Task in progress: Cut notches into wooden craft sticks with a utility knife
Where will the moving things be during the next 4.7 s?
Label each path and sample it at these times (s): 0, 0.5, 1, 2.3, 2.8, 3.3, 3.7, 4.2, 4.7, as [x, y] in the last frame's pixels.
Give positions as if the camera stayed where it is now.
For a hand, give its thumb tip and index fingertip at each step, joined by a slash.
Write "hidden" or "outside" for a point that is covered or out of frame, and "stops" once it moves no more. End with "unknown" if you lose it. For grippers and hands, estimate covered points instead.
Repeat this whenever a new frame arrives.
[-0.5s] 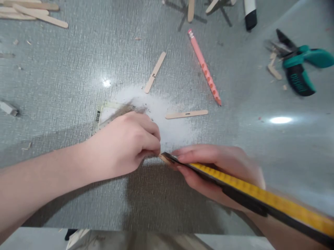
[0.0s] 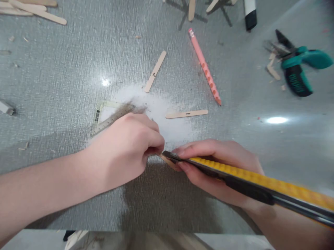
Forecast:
yellow utility knife: [250, 185] [259, 157] [259, 163] [263, 152] [266, 199] [212, 198] [211, 200] [197, 187] [278, 189]
notched wooden craft stick: [162, 156] [161, 156] [161, 156] [163, 156] [166, 153] stops
left hand: [143, 147]/[159, 158] [138, 150]/[148, 159] [138, 148]/[150, 158] [144, 145]/[160, 159] [148, 143]/[156, 157] [160, 149]/[158, 152] [151, 137]/[155, 145] [159, 152]/[161, 149] [162, 150]/[161, 148]
right hand: [179, 159]/[179, 159] [180, 151]/[182, 152] [180, 154]/[181, 154] [194, 146]/[196, 145] [199, 160]/[195, 159] [184, 160]/[175, 161] [185, 159]/[179, 161] [181, 156]/[181, 157] [203, 141]/[214, 127]

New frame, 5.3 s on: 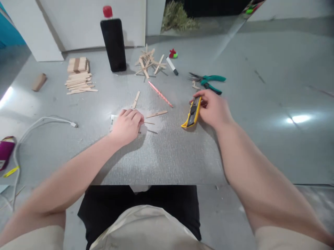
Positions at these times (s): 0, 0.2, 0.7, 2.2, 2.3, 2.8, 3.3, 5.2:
notched wooden craft stick: [146, 123] [146, 122] [145, 117] [151, 105] [151, 105] [152, 108] [149, 103] [155, 146]
notched wooden craft stick with pencil mark: [136, 99] [136, 99] [136, 99] [137, 111] [138, 111] [139, 113] [139, 111] [125, 100]
left hand: [138, 121]/[141, 123] [141, 124]/[140, 121] [141, 125]/[139, 117] [146, 113]/[143, 109] [147, 113]/[145, 110] [148, 113]/[146, 112] [147, 110]/[147, 106] [132, 98]/[132, 97]
right hand: [195, 102]/[191, 97] [202, 94]/[198, 93] [140, 123]/[141, 120] [156, 108]/[158, 102] [156, 109]/[157, 103] [159, 107]/[160, 101] [164, 104]/[165, 98] unknown

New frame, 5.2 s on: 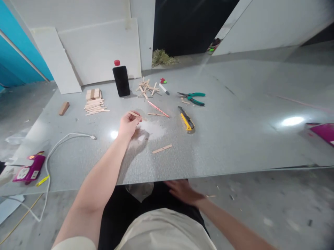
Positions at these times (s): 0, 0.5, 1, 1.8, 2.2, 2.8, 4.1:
notched wooden craft stick: [162, 149] [162, 149] [161, 150] [156, 110] [152, 115] stops
slotted wooden craft stick: [156, 115] [156, 115] [156, 115] [152, 116] [156, 116] [156, 117] [146, 111]
notched wooden craft stick with pencil mark: [135, 115] [139, 118] [136, 114] [141, 120] [142, 121] [143, 122] [136, 117]
left hand: [140, 113]/[139, 112] [143, 115]/[142, 114] [136, 110]/[137, 110] [143, 115]/[143, 114] [146, 116]/[146, 116] [149, 118]/[148, 120] [145, 116]/[140, 117]

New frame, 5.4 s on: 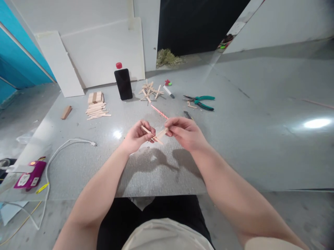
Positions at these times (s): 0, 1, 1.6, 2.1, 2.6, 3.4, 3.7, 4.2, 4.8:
notched wooden craft stick: [160, 134] [161, 138] [163, 139] [164, 134] [164, 133] [164, 129] [163, 128] [161, 130] [160, 129]
slotted wooden craft stick: [158, 140] [159, 143] [158, 140] [160, 137] [159, 135] [161, 135] [161, 135] [160, 137] [162, 133]
left hand: [154, 136]/[148, 129] [156, 134]/[150, 128] [159, 136]/[154, 129] [157, 132]/[152, 125] [158, 132]/[152, 127] [154, 133]/[148, 123] [155, 133]/[152, 127] [155, 133]/[156, 132] [156, 133]/[156, 131]
right hand: [168, 127]/[166, 128] [167, 132]/[164, 135] [161, 134]/[159, 136] [164, 134]/[162, 126] [155, 145]/[158, 123] [161, 131]/[156, 126] [161, 132]/[157, 125] [159, 138]/[157, 125] [163, 132]/[155, 126]

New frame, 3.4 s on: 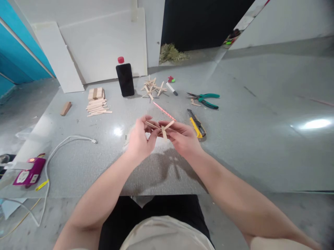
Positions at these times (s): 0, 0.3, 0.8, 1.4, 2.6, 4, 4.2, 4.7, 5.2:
notched wooden craft stick: [168, 126] [167, 125] [165, 127] [164, 127] [168, 124] [168, 130] [169, 132] [173, 130] [174, 130]
notched wooden craft stick with pencil mark: [153, 126] [153, 126] [156, 130] [156, 129] [159, 130] hidden hidden [164, 132] [163, 133]
left hand: [157, 131]/[152, 120] [158, 130]/[155, 124] [159, 131]/[159, 129] [159, 131]/[159, 129] [161, 131]/[162, 129] [158, 130]/[161, 132] [158, 131]/[161, 133] [165, 136]/[162, 138] [166, 136]/[165, 138]
right hand: [165, 129]/[159, 124] [165, 130]/[160, 123] [163, 137]/[160, 122] [167, 130]/[159, 124] [168, 132]/[160, 121] [164, 135]/[158, 124] [163, 137]/[159, 124] [168, 135]/[168, 123] [168, 135]/[173, 122]

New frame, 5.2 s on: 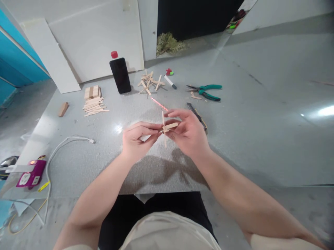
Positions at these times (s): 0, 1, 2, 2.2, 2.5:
notched wooden craft stick: [170, 127] [170, 142] [168, 127] stops
slotted wooden craft stick: [164, 126] [164, 129] [163, 130] [162, 131] [161, 133]
left hand: [161, 134]/[160, 136] [164, 137]/[167, 138] [159, 130]/[161, 130] [160, 132]/[160, 132] [158, 133]/[157, 135]
right hand: [163, 133]/[168, 119] [169, 135]/[165, 134] [163, 133]/[158, 124] [163, 133]/[158, 125] [163, 134]/[158, 127]

